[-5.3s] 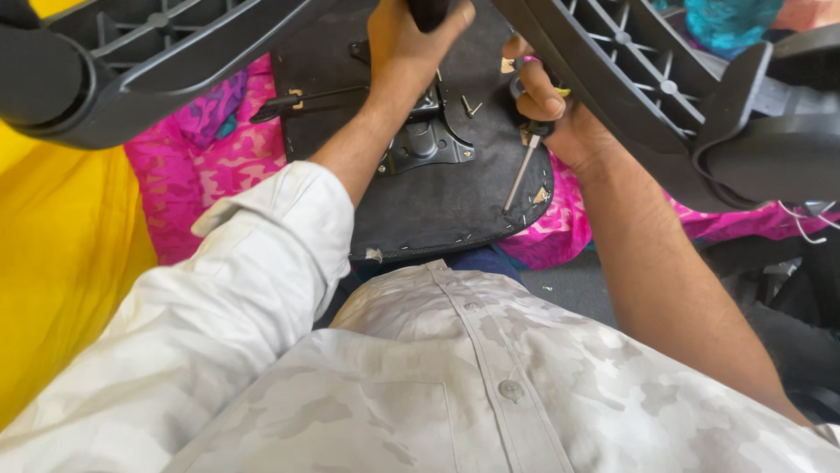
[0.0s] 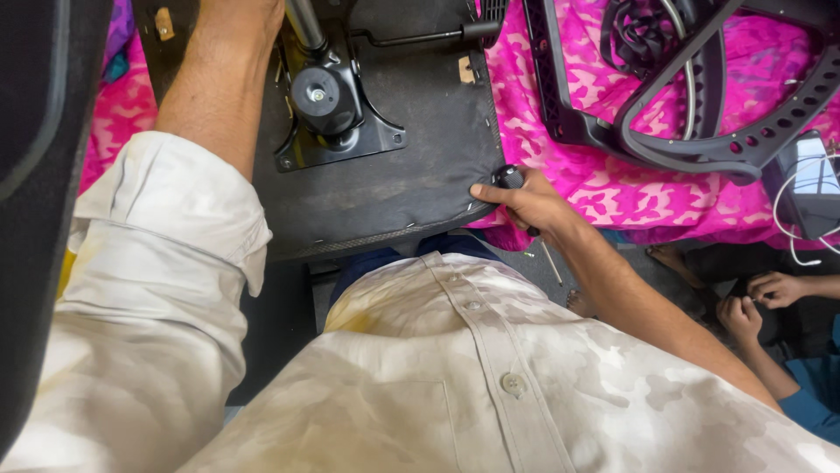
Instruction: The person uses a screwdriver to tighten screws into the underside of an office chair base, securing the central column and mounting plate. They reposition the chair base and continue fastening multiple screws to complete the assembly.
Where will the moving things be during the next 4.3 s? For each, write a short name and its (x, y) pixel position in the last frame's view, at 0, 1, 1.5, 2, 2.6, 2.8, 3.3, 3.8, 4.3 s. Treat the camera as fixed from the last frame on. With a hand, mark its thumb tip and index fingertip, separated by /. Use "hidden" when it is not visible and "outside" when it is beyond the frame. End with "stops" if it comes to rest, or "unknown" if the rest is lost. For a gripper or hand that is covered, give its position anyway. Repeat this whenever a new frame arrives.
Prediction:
black and yellow screwdriver: (528, 221) (512, 221) (493, 156) (428, 118) (428, 115) (430, 115) (431, 114) (426, 126) (435, 131)
black chair seat: (367, 177) (359, 168) (351, 167) (351, 158) stops
wheeled chair base with column and mounting plate: (312, 46) (328, 60) (337, 57) (348, 54) stops
left hand: outside/(289, 3) (324, 24)/(314, 33) unknown
right hand: (475, 191)/(492, 197) (454, 203)/(477, 196) (468, 164)/(494, 144) (412, 131)/(415, 115) (415, 134)/(412, 123) (414, 134)/(412, 123) (415, 135)/(414, 125) (414, 142)/(413, 122) (423, 152)/(416, 120)

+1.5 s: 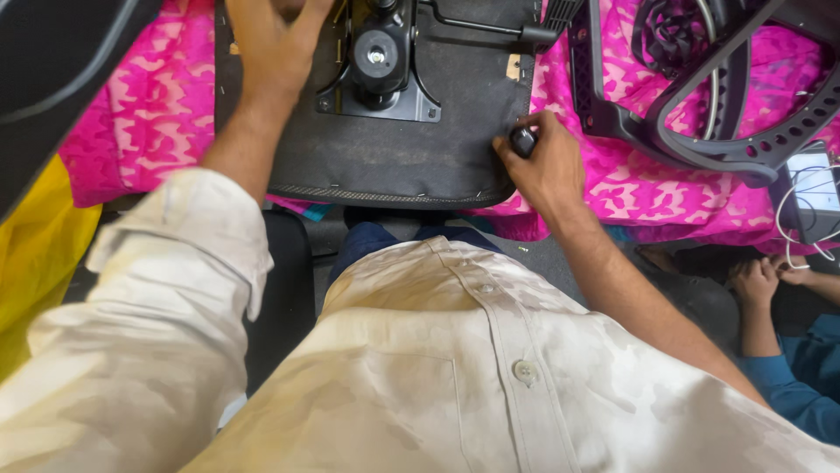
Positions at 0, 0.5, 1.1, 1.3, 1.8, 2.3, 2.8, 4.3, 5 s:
black and yellow screwdriver: (524, 142) (462, 93) (463, 90) (464, 90) (466, 90) (459, 101) (467, 108) stops
small metal screw: hidden hidden hidden hidden hidden hidden hidden (335, 27) (317, 21)
right hand: (497, 146)/(526, 130) (444, 104)/(449, 88) (445, 108)/(444, 96) (445, 108)/(445, 96) (446, 109)/(446, 98) (444, 116)/(446, 95) (451, 129)/(449, 93) (437, 125)/(448, 92) (443, 124)/(450, 94)

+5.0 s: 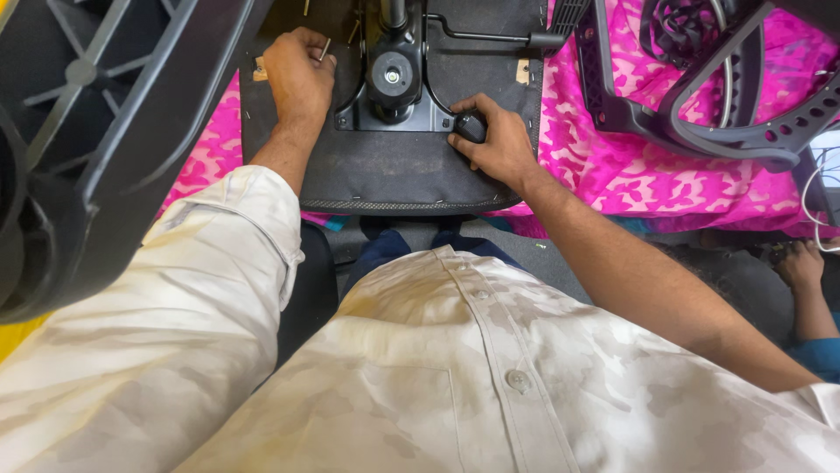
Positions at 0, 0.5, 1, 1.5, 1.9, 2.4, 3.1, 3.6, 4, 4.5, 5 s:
black and yellow screwdriver: (470, 126) (472, 131) (478, 131) (482, 122) (504, 87) (518, 100) (514, 106) (506, 103) (505, 96) (480, 91) (475, 91)
small metal screw: (324, 50) (311, 8) (358, 61) (366, 83) (394, 121) hidden hidden hidden (450, 124) stops
left hand: (331, 61)/(325, 45) (351, 44)/(345, 35) (354, 71)/(349, 67) (369, 95)/(363, 63) (401, 130)/(393, 104) (443, 122)/(441, 109) (449, 133)/(453, 121) (458, 136)/(459, 119) (450, 130)/(451, 113) stops
right hand: (452, 142)/(458, 112) (453, 145)/(458, 115) (454, 144)/(462, 116) (464, 118)/(465, 105) (481, 78)/(485, 57) (524, 65)/(538, 37) (509, 75)/(522, 46) (502, 73)/(514, 42) (505, 65)/(519, 42) (484, 64)/(496, 42) (475, 66)/(474, 32)

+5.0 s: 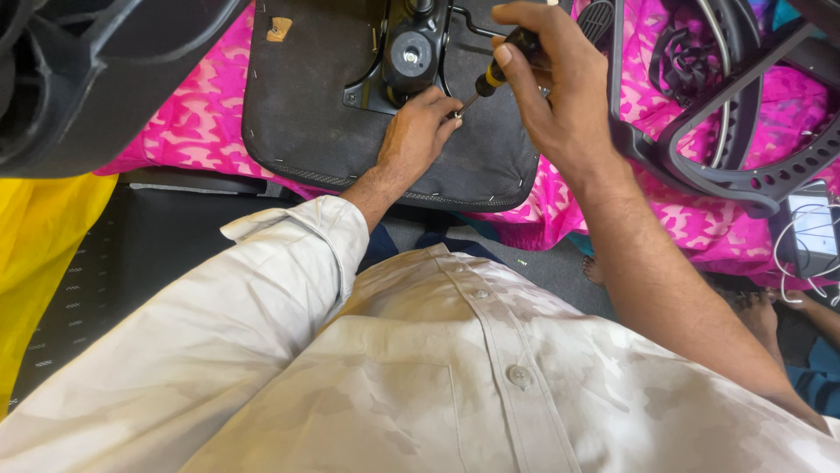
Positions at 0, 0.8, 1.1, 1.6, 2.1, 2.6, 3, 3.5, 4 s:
left hand: (461, 123)/(459, 108) (479, 115)/(474, 101) (476, 113)/(475, 103) (471, 125)/(465, 113) (464, 121)/(462, 113) (466, 122)/(461, 112) (467, 124)/(462, 114) (470, 123)/(467, 103) (483, 107)/(479, 102)
right hand: (498, 50)/(503, 15) (476, 71)/(507, 34) (491, 77)/(504, 38) (503, 64)/(518, 32) (503, 81)/(504, 46) (482, 59)/(508, 36) (476, 83)/(508, 70) (484, 78)/(516, 76) (503, 88)/(505, 58)

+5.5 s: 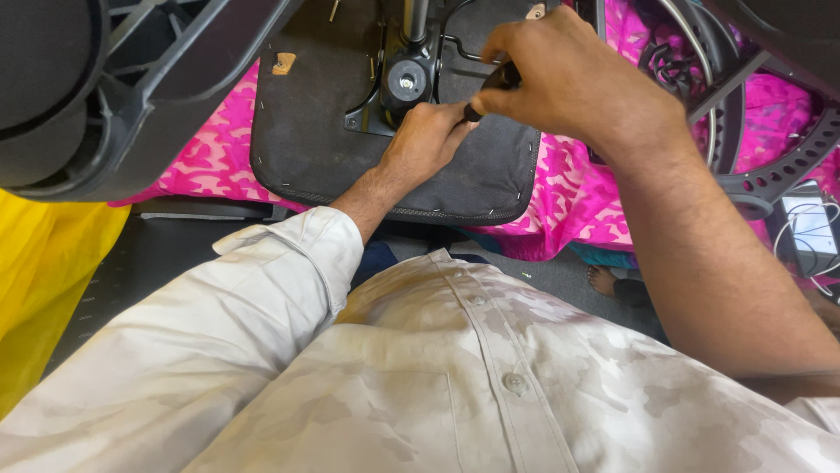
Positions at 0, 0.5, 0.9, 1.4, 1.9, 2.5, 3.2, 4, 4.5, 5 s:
black and yellow screwdriver: (480, 101) (483, 101) (479, 101) (481, 99) (480, 101) (489, 91) (487, 78) (485, 97) (501, 83) (536, 45)
left hand: (475, 124)/(472, 114) (475, 125)/(471, 118) (479, 122)/(471, 104) (487, 127)/(474, 96) (492, 118)/(477, 95) (489, 114)/(479, 74) (482, 102)/(486, 62) (504, 113)/(486, 90) (364, 83)/(359, 67) (377, 136)/(354, 93)
right hand: (485, 93)/(505, 70) (489, 93)/(503, 65) (477, 65)/(514, 89) (483, 65)/(517, 84) (503, 89)/(509, 81) (479, 67)/(546, 75) (484, 86)/(502, 49) (480, 85)/(511, 73) (504, 74)/(521, 50) (568, 16)/(586, 6)

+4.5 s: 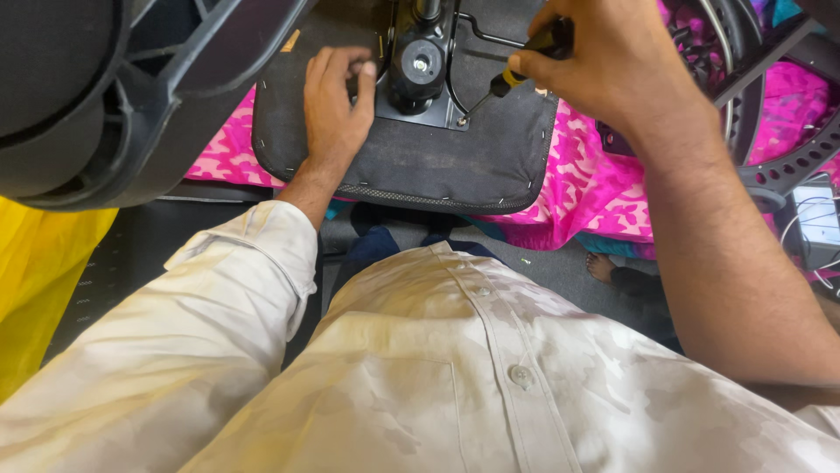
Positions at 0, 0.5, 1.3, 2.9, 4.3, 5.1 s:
black and yellow screwdriver: (513, 74) (550, 34) (586, 28) (412, 28) (372, 54) (351, 59)
small metal screw: (381, 45) (381, 45) (381, 45) (354, 94) (359, 108) hidden
left hand: (369, 70)/(365, 53) (382, 126)/(359, 80) (355, 68)/(364, 47) (363, 95)/(366, 80) (374, 107)/(368, 94) (377, 105)/(371, 103)
right hand: (517, 64)/(535, 39) (585, 4)/outside outside/(641, 20) outside (366, 53)/(363, 4) (387, 0)/outside

